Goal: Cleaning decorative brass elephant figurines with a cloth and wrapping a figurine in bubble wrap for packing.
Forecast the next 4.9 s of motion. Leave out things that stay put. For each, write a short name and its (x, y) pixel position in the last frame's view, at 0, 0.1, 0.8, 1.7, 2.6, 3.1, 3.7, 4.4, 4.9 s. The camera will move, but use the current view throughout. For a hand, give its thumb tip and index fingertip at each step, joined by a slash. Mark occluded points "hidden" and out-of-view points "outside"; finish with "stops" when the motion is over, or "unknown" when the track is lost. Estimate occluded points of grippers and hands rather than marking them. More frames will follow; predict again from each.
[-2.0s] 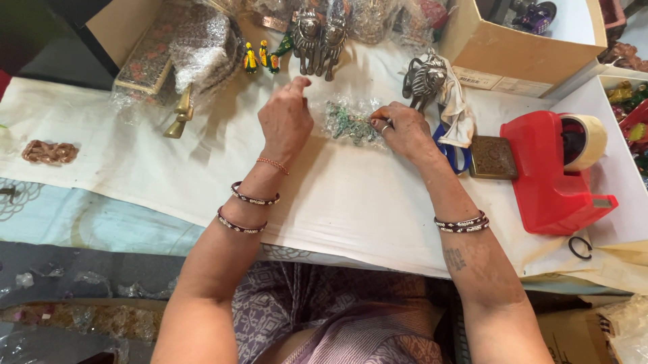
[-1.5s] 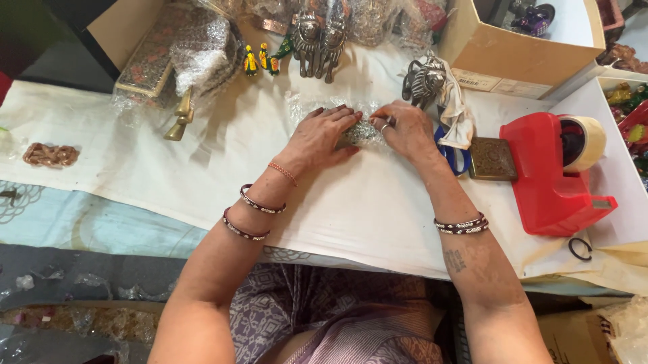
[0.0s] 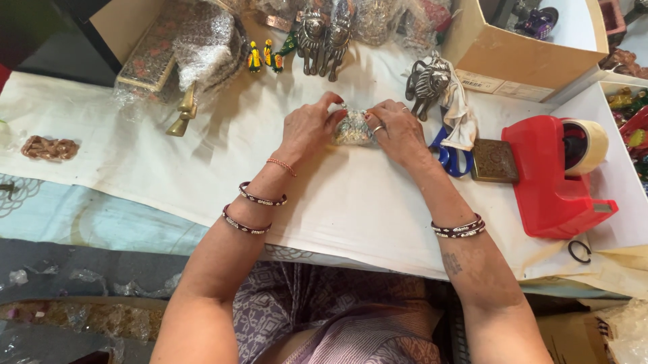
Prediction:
green figurine in clear bubble wrap: (353, 127) (353, 127) (358, 130) (353, 121) (354, 115) (363, 111) (360, 123) (357, 107) (354, 111)
left hand: (344, 112)/(337, 103) (342, 112)/(335, 99) (345, 145)/(350, 121) (349, 117)/(340, 105) (348, 108)/(324, 102) (353, 113)/(355, 106) (362, 135)/(355, 93) (350, 111)/(344, 94) (355, 120)/(343, 98)
right hand: (368, 118)/(368, 115) (369, 119)/(365, 110) (359, 145)/(361, 119) (368, 123)/(368, 113) (366, 124)/(365, 100) (370, 121)/(373, 100) (372, 129)/(366, 106) (387, 104)/(381, 104) (371, 118)/(374, 112)

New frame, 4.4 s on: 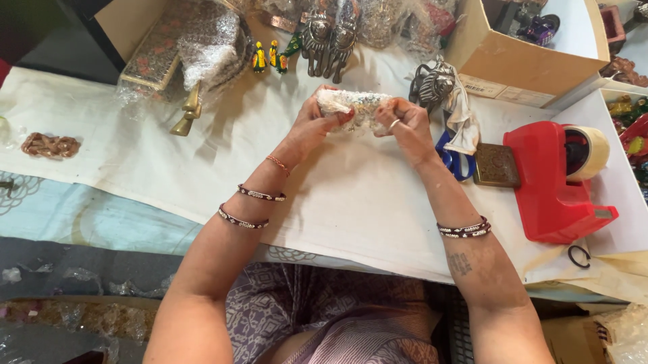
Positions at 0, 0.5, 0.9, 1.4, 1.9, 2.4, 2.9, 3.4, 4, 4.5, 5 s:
left hand: (351, 112)/(344, 96) (355, 122)/(343, 100) (356, 109)/(346, 96) (354, 120)/(353, 105) (352, 127)/(348, 101) (361, 130)/(356, 102) (359, 125)/(356, 99) (358, 117)/(348, 98) (358, 128)/(355, 93) (356, 123)/(360, 103) (359, 120)/(359, 104)
right hand: (387, 107)/(381, 107) (371, 120)/(374, 115) (379, 124)/(373, 109) (361, 124)/(368, 102) (363, 132)/(368, 107) (356, 125)/(364, 109) (365, 120)/(371, 107) (365, 115)/(377, 103) (356, 121)/(367, 110) (369, 113)/(375, 112) (381, 109)/(381, 111)

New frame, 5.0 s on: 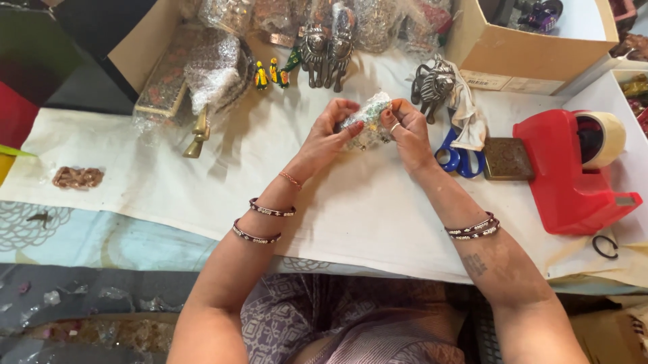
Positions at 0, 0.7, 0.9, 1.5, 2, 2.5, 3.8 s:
green figurine in clear bubble wrap: (368, 120) (367, 118) (368, 122) (380, 108) (373, 115) (367, 119) (363, 111)
left hand: (361, 124)/(360, 107) (359, 118)/(366, 116) (361, 122)/(366, 116) (352, 114)/(352, 105) (352, 118)/(353, 102) (364, 122)/(366, 107) (359, 121)/(336, 101)
right hand: (383, 111)/(383, 113) (409, 93)/(391, 93) (380, 115)/(376, 110) (402, 96)/(397, 96) (390, 105)/(384, 102) (381, 112)/(377, 105) (384, 107)/(381, 100)

